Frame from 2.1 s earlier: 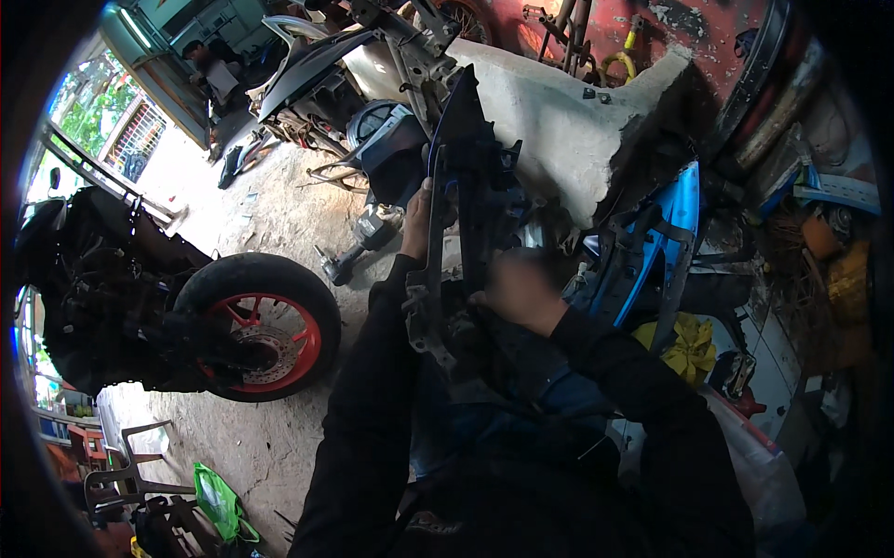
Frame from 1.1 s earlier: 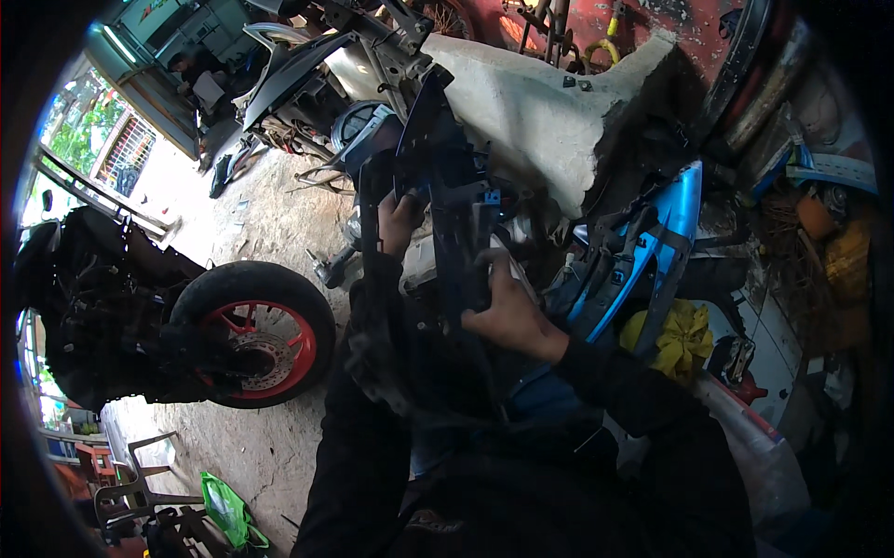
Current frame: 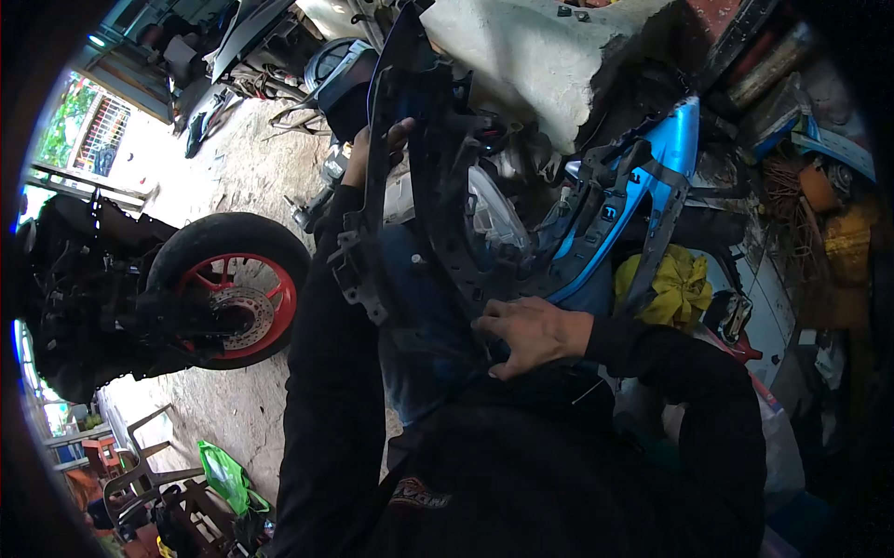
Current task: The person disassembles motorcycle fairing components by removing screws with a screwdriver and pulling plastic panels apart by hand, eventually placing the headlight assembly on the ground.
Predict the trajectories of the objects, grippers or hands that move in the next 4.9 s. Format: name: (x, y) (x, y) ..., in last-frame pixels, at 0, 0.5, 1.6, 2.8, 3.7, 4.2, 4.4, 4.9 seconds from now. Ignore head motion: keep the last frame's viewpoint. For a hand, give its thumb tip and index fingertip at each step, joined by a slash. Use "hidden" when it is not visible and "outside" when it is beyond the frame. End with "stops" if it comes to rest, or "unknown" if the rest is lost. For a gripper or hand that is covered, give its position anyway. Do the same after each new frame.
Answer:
blue V-shaped fairing panel: (594, 248) (605, 218) (617, 199) (555, 239) (558, 230) (558, 241) stops
black plastic inner fairing frame: (468, 279) (478, 239) (426, 190) (392, 268) (370, 256) (392, 272) stops
left hand: (405, 119)/(397, 133) (425, 168)/(423, 144) (427, 204)/(410, 167) (235, 230)/(247, 211) (555, 287)/(555, 266) (553, 306)/(553, 277) (550, 314)/(548, 280) (552, 300)/(549, 271)
right hand: (505, 365)/(487, 330) (510, 303)/(498, 277) (428, 292)/(429, 266) (630, 173)/(631, 156) (633, 170)/(637, 157) (634, 186)/(643, 180) stops

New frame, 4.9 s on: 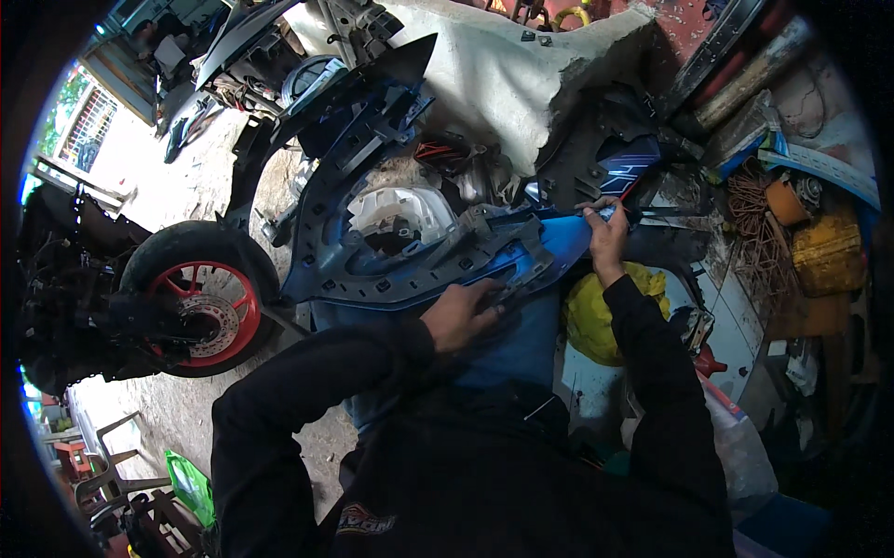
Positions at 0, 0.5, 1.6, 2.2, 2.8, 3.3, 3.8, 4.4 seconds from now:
blue V-shaped fairing panel: (510, 262) (507, 260) (480, 268) (467, 269) (454, 267) (577, 281) (598, 238) (635, 196)
black plastic inner fairing frame: (349, 286) (349, 282) (297, 262) (277, 261) (250, 272) (397, 238) (399, 234) (383, 213)
left hand: (502, 314)/(500, 287) (502, 306)/(495, 281) (414, 303)/(430, 240) (382, 303)/(394, 243) (360, 286)/(365, 225) (376, 265)/(383, 202) (376, 263)/(393, 202) (357, 256)/(361, 187)
right hand: (587, 211)/(596, 205) (585, 210)/(592, 204) (578, 217)/(585, 212) (577, 217)/(585, 211) (622, 193)/(630, 187) (772, 136)/(778, 132) (799, 125)/(808, 119) unknown

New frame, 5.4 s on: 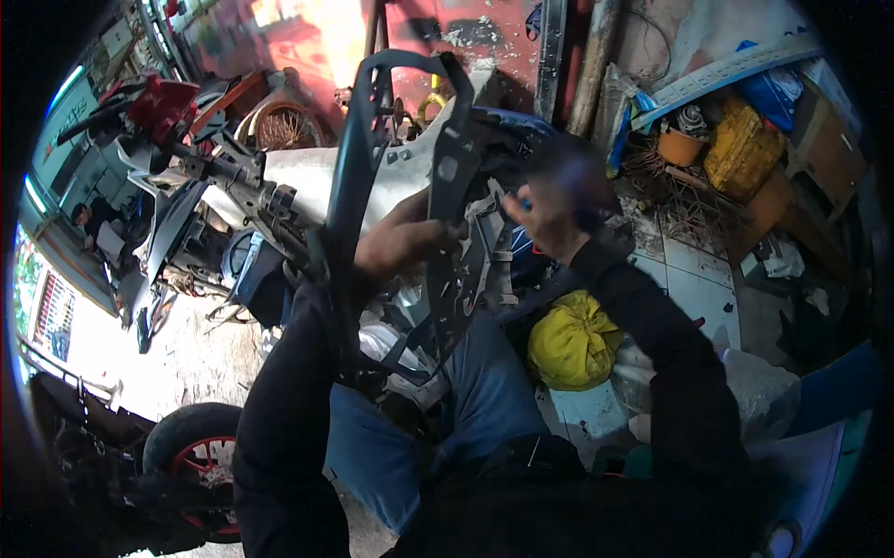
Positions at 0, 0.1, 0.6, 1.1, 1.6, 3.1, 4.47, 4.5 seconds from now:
blue V-shaped fairing panel: (594, 195) (594, 195) (578, 244) (563, 244) (518, 274) stops
black plastic inner fairing frame: (447, 209) (448, 217) (409, 258) (370, 301) (325, 289) (530, 154) (551, 189) (551, 189)
left hand: (450, 233)/(463, 210) (448, 239)/(461, 213) (414, 232)/(425, 221) (346, 240)/(365, 223) (264, 244)/(286, 222) (378, 192)/(391, 190) (422, 300)/(416, 287) (418, 303)/(411, 290)
right hand: (523, 213)/(510, 202) (508, 240)/(495, 229) (469, 237)/(457, 211) (474, 265)/(468, 231) (408, 320)/(370, 281) (565, 184)/(545, 141) (502, 249)/(498, 231) (491, 255)/(486, 237)

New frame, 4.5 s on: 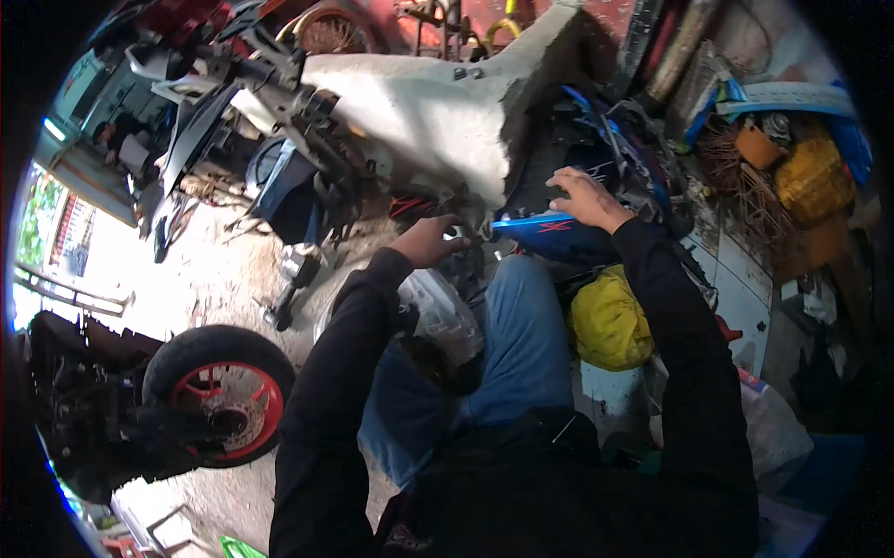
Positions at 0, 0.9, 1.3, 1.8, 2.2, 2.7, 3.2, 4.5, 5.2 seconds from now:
clear headlight assembly: (436, 307) (364, 297) (357, 284) (356, 257) (352, 268) (355, 283) (356, 280) (375, 279) (375, 279)
left hand: (465, 242)/(458, 225) (351, 346)/(318, 336) (347, 337)/(323, 329) (350, 309)/(324, 303) (344, 325)/(321, 317) (363, 336)/(327, 327) (341, 290)/(316, 262) (332, 140)/(326, 140) (327, 125)/(315, 95)
right hand: (554, 204)/(551, 182) (421, 310)/(430, 252) (422, 280)/(428, 227) (421, 246)/(421, 201) (408, 266)/(407, 218) (417, 285)/(408, 227) (411, 272)/(402, 230) (347, 123)/(315, 108) (331, 120)/(322, 103)

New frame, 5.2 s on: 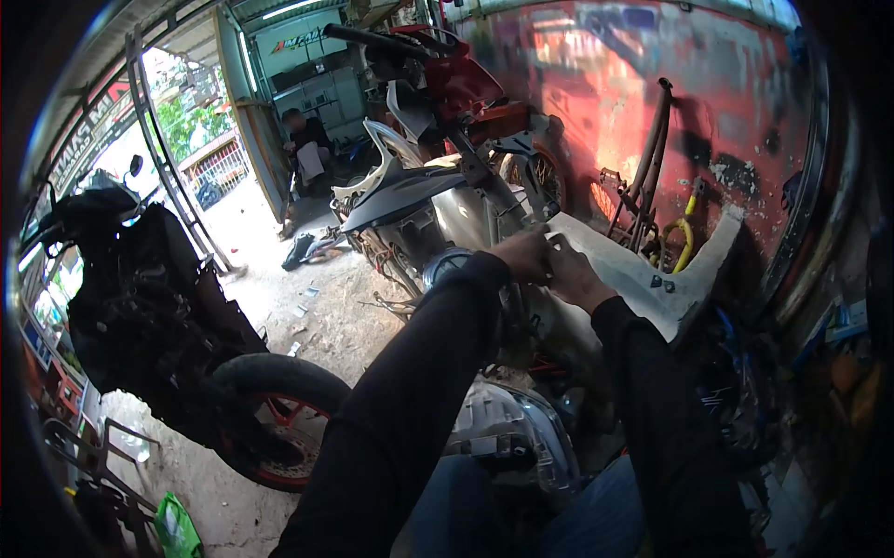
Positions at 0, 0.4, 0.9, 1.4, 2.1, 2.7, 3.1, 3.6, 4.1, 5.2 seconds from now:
left hand: (544, 281)/(542, 246) (550, 287)/(558, 246) (553, 284)/(555, 246) (555, 281)/(553, 247) (556, 279)/(554, 262) stops
right hand: (547, 276)/(544, 257) (551, 273)/(552, 259) (553, 268)/(552, 254) (550, 267)/(548, 252) (553, 265)/(551, 252) (561, 258)/(563, 253) (555, 259)/(559, 252) (560, 259)/(563, 254) (556, 258)/(560, 252) (558, 245)/(562, 243)

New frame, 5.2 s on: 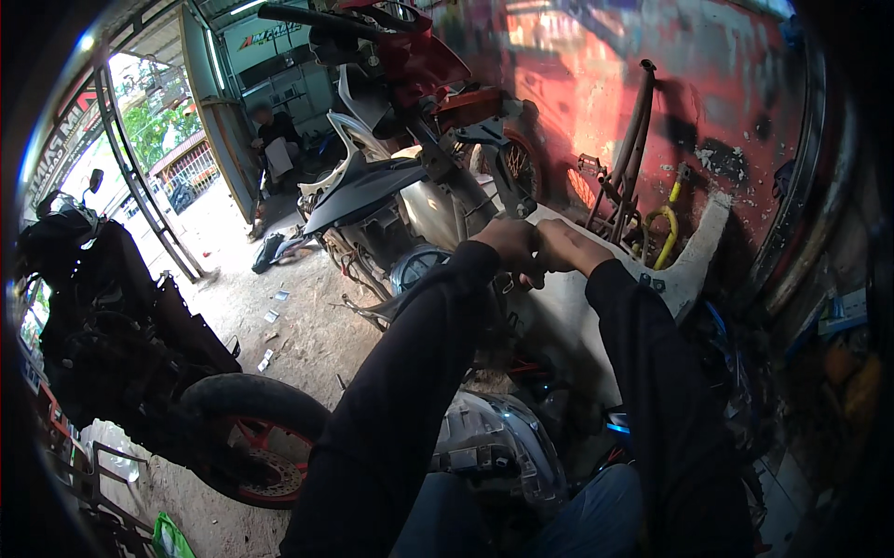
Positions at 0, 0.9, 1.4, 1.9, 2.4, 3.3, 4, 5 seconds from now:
left hand: (536, 279)/(526, 259) (526, 223)/(516, 200) (511, 163)/(505, 125) (510, 164)/(510, 132) (497, 176)/(504, 140) (509, 168)/(512, 140) (517, 163)/(509, 148) (237, 534)/(251, 506)
right hand: (536, 243)/(541, 240) (523, 278)/(530, 245) (509, 193)/(503, 172) (497, 193)/(499, 161) (488, 205)/(497, 183) (508, 189)/(518, 166) (497, 208)/(512, 189) (707, 548)/(712, 488)

